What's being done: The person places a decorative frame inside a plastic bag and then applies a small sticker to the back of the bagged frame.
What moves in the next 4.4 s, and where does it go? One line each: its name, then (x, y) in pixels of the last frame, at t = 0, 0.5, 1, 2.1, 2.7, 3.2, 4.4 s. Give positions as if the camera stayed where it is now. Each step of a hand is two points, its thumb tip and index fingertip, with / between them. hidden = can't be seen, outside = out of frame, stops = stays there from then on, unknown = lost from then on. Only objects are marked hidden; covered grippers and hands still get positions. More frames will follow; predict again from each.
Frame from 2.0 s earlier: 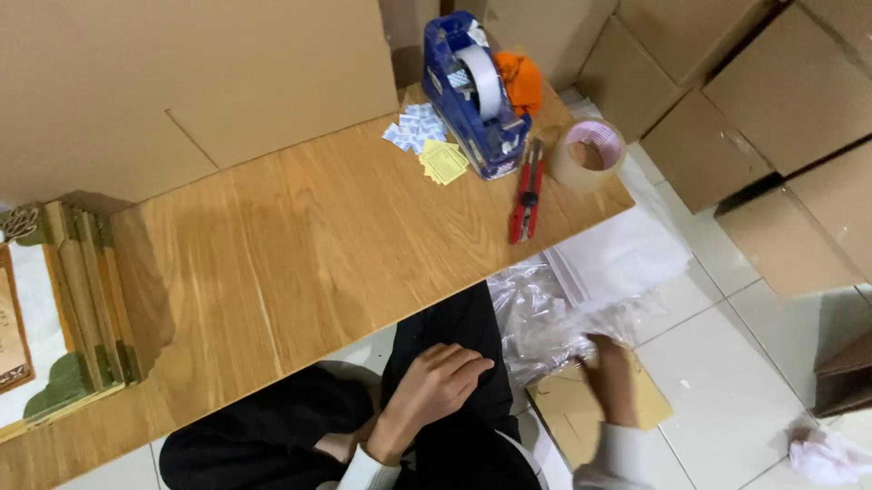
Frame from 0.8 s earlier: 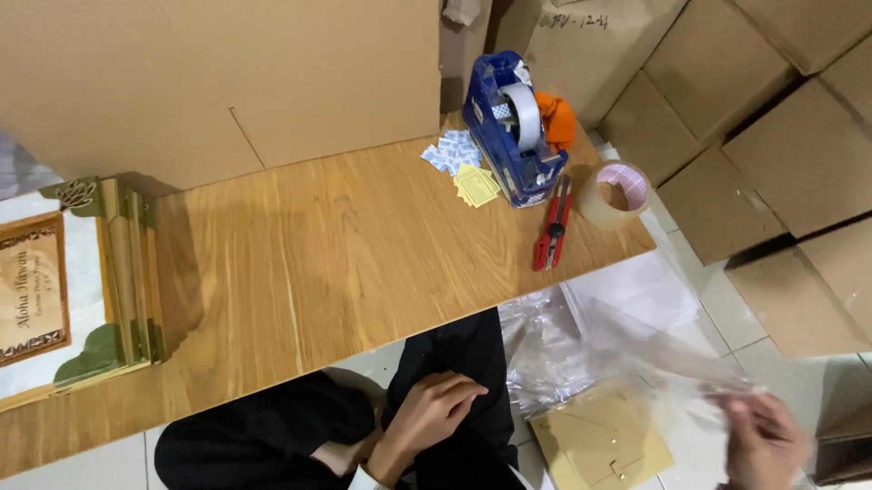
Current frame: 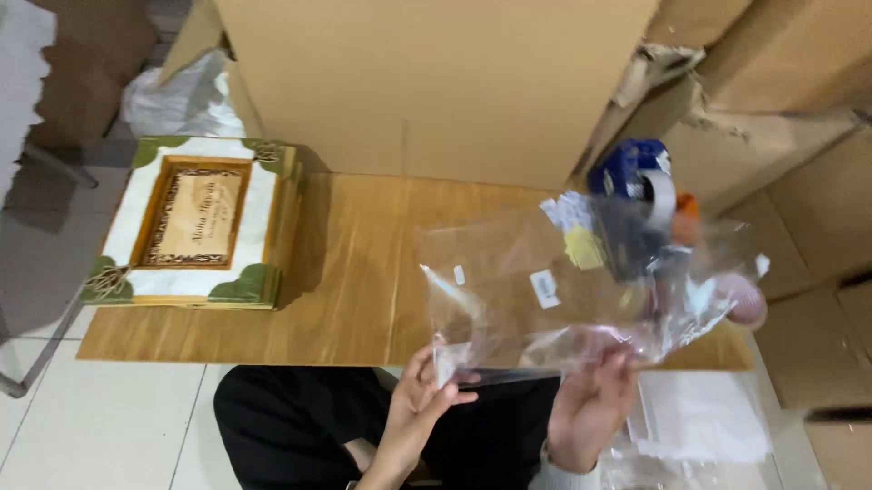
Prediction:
clear plastic bag with barcode label: (572, 293) (504, 322) (457, 305) (441, 284) (445, 269) (428, 271) (427, 277)
left hand: (448, 386)/(444, 342) (393, 330)/(387, 299) (398, 307)/(365, 263) (434, 350)/(433, 334) (435, 350)/(441, 333) (443, 363)/(448, 344) (436, 371)/(442, 361)
right hand: (614, 361)/(625, 343) (632, 405)/(636, 394) (556, 387)/(576, 378) (470, 410)/(504, 393) (487, 377)/(483, 353) (501, 383)/(498, 342) (495, 375)/(469, 340)

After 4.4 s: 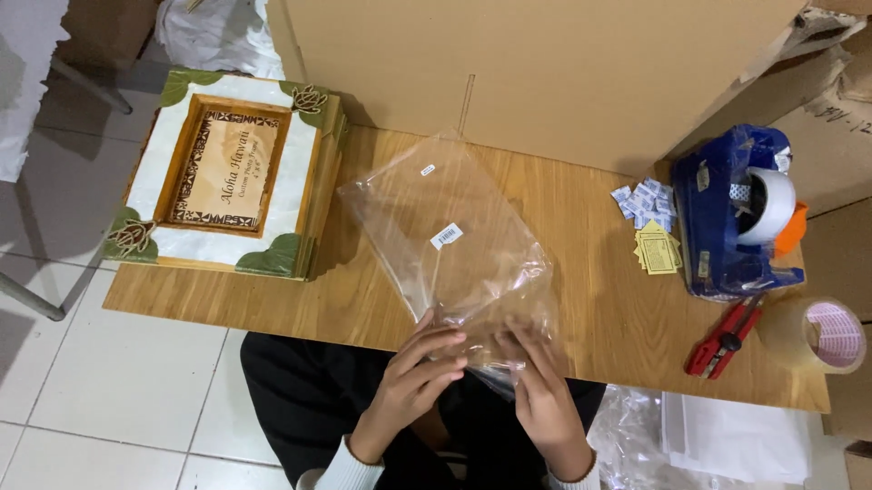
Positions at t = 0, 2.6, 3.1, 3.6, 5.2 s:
clear plastic bag with barcode label: (452, 256) (415, 267) stops
white and green decorative photo frame: (223, 169) (223, 169) (223, 183) (261, 191) (569, 263)
left hand: (459, 373)/(468, 363) (172, 232)/(113, 206) (148, 244)/(132, 233) (232, 288)/(191, 266) unknown

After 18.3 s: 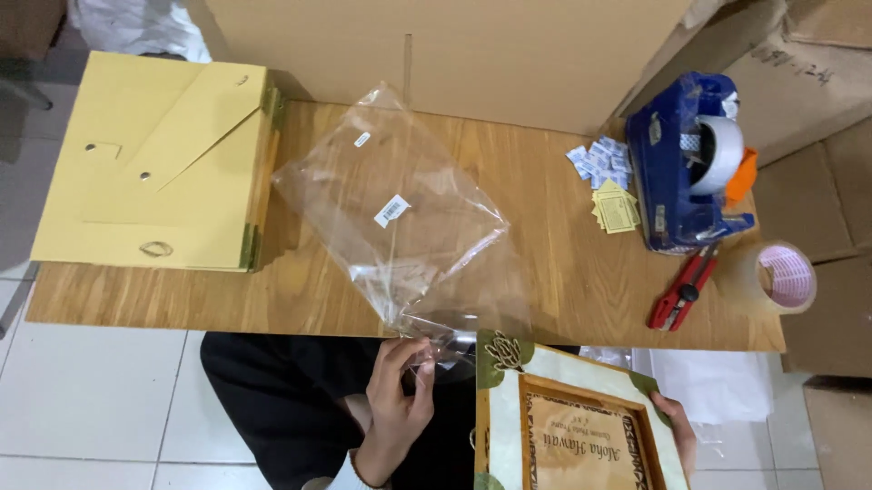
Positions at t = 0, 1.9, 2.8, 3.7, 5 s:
clear plastic bag with barcode label: (406, 229) (390, 223) (403, 196) (418, 166) hidden
white and green decorative photo frame: (583, 433) hidden (546, 364) hidden hidden
left hand: (426, 364)/(424, 342) (440, 389)/(434, 374) (490, 307)/(503, 303) (538, 290)/(544, 258) (373, 217)/(372, 192)

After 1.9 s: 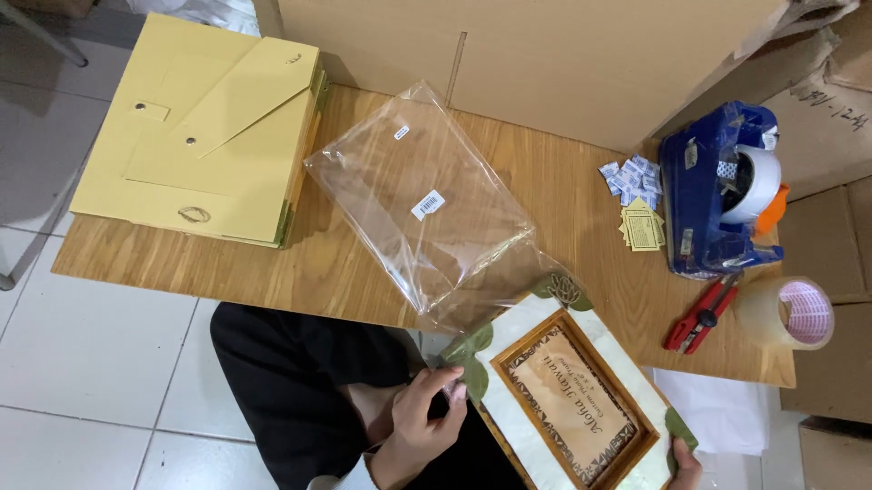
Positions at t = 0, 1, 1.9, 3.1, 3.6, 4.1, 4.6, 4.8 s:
clear plastic bag with barcode label: (429, 218) (446, 192) (460, 165) hidden (498, 151) (500, 141) (525, 142) (479, 145)
white and green decorative photo frame: hidden (556, 376) hidden hidden hidden (528, 337) (535, 332) (519, 340)
left hand: (462, 387)/(458, 372) (518, 312)/(533, 309) (565, 301)/(573, 270) (419, 210)/(417, 185) (446, 263)/(450, 235) (436, 278)/(431, 245) (447, 293)/(427, 251) (405, 271)/(410, 225)

